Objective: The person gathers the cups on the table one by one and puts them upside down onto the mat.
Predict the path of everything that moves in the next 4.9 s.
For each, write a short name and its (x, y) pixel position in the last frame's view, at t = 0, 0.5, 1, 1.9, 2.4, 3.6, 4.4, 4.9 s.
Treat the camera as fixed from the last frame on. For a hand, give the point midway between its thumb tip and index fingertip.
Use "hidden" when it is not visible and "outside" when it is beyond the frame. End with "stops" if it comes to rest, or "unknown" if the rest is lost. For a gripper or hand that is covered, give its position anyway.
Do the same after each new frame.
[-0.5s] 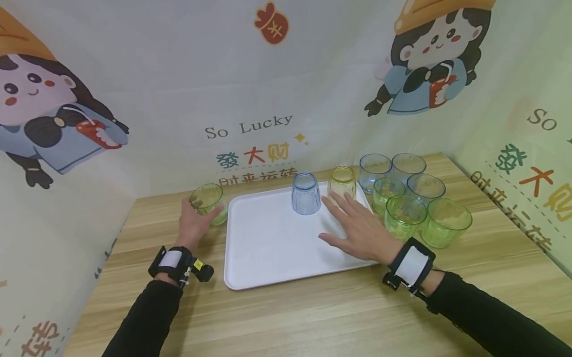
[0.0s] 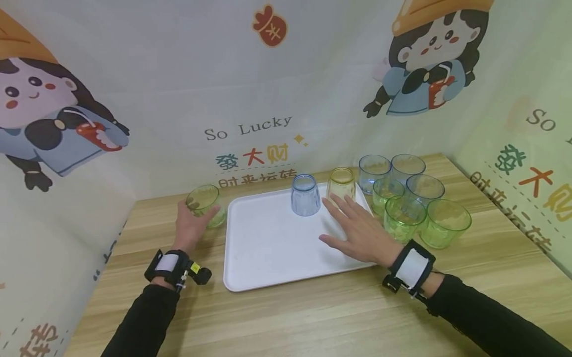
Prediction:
green translucent cup: (207, 206) (203, 205) (209, 202) (236, 199) (249, 198) (279, 198) (297, 201) (297, 201)
left hand: (202, 200) (198, 199) (201, 197) (225, 195) (236, 197) (266, 191) (281, 192) (279, 192)

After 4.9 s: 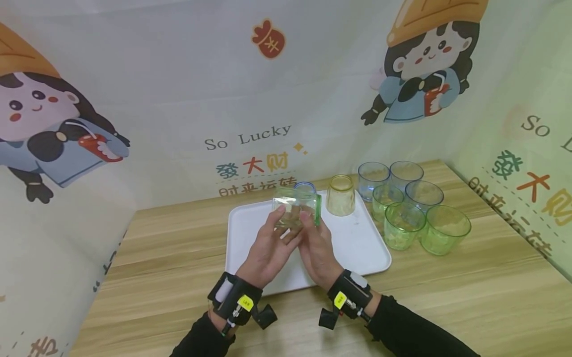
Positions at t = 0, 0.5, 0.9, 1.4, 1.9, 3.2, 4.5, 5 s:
green translucent cup: (298, 209) (294, 207) (289, 204) (275, 206) (275, 208) (267, 210) stops
left hand: (279, 200) (274, 206) (269, 218) (232, 221) (224, 222) (216, 236) stops
right hand: (294, 202) (289, 204) (283, 202) (269, 199) (270, 200) (259, 203) (262, 197) (260, 195)

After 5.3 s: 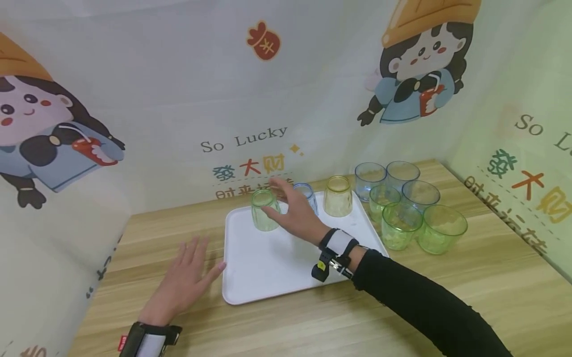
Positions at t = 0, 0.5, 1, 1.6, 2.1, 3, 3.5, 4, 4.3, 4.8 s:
right hand: (261, 193) (285, 186) (320, 176) (369, 166) (404, 178) (420, 217) stops

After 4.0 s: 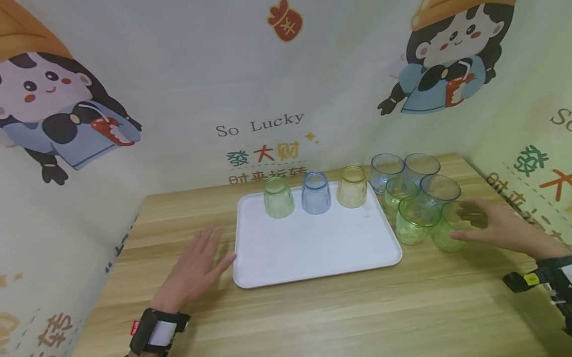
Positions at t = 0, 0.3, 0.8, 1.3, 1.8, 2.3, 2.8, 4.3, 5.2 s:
green translucent cup: (458, 226) (458, 226) (459, 226) (458, 227) (460, 228) (469, 224) (476, 208) (450, 181) (417, 188)
right hand: (434, 215) (435, 215) (435, 214) (436, 215) (438, 215) (449, 213) (461, 203) (454, 175) (421, 181)

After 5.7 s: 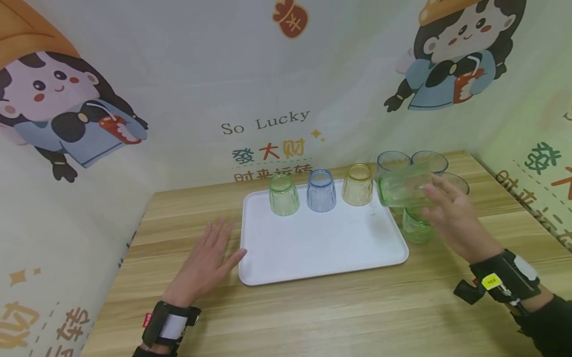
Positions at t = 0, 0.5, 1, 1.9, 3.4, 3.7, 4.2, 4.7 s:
green translucent cup: (405, 186) (395, 193) (386, 195) (372, 200) (348, 200) (338, 201) (316, 210) (307, 216)
right hand: (411, 181) (403, 185) (389, 188) (371, 193) (349, 192) (339, 191) (317, 199) (309, 205)

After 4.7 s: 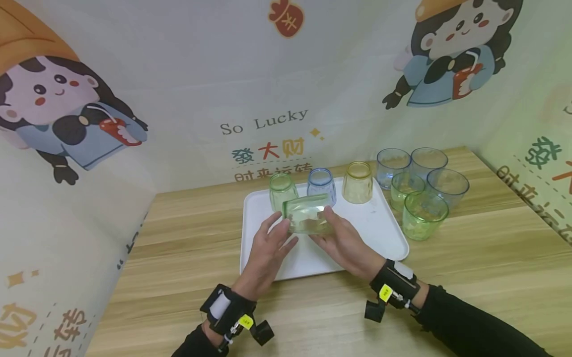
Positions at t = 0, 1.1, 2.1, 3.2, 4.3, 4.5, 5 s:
green translucent cup: (307, 214) (296, 218) (279, 215) (240, 213) (246, 202) (246, 200) (251, 198)
left hand: (278, 213) (282, 207) (267, 208) (232, 202) (242, 190) stops
right hand: (308, 204) (301, 208) (326, 204) (364, 185) (398, 177) (407, 175) (417, 173)

